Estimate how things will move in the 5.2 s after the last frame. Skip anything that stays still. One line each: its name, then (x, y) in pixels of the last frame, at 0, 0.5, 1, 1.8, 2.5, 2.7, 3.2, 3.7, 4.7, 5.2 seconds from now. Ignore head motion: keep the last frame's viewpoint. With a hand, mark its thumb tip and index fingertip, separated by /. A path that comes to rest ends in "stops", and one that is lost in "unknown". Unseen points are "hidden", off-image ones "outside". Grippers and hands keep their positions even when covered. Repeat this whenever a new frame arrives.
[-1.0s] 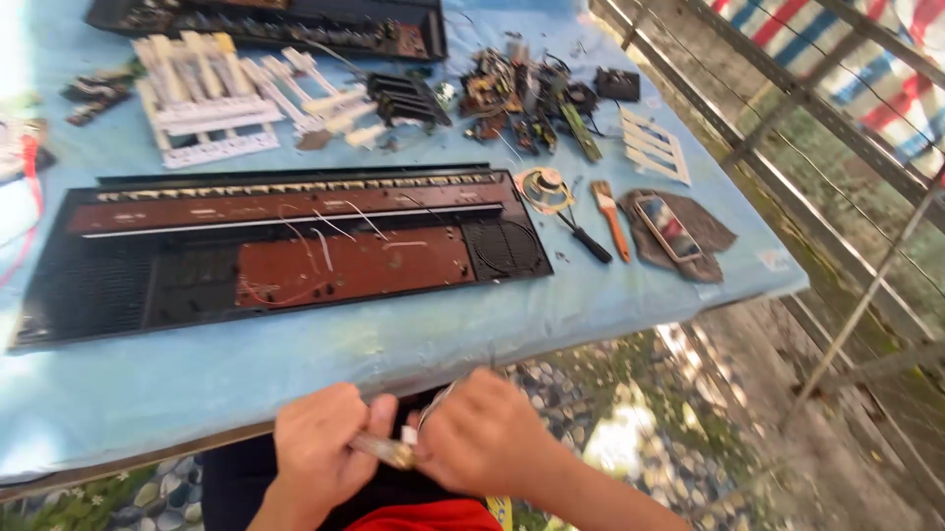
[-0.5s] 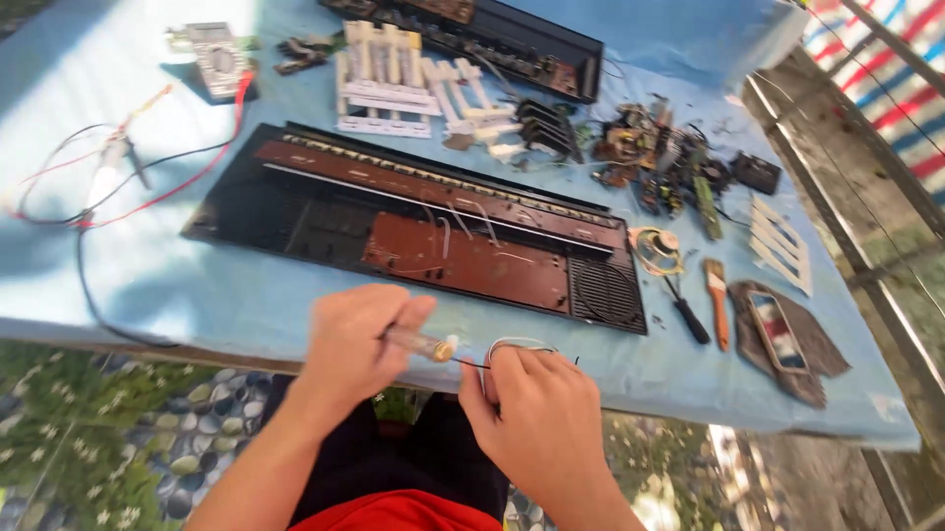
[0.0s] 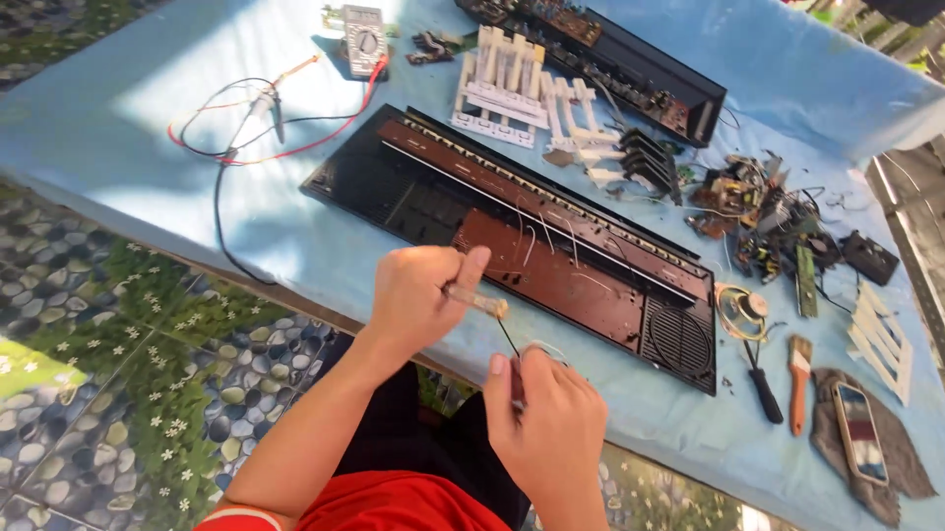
clear tester screwdriver: (462, 295) (365, 258) (392, 276) (455, 300) (484, 321) (495, 315) (495, 294) stops
thin black and white wires with connector: (534, 347) (548, 373) (547, 373) (530, 351) (593, 364) (605, 357) (599, 383) (496, 379) (428, 420) (459, 400)
left hand: (489, 265)/(448, 305) (381, 219)/(339, 273) (417, 245)/(372, 292) (468, 306)/(454, 331) (479, 324)/(476, 317) (490, 319)/(494, 300) (535, 415)/(523, 430) (397, 326)/(399, 322) (332, 359)/(335, 354) (262, 291)/(267, 303)
right hand: (499, 357)/(522, 402) (534, 386)/(544, 438) (534, 384)/(544, 436) (522, 364)/(526, 411) (645, 404)/(588, 410) (668, 401)/(603, 390) (676, 434)/(619, 459) (627, 442)/(620, 436) (533, 479)/(532, 508) (695, 499)/outside

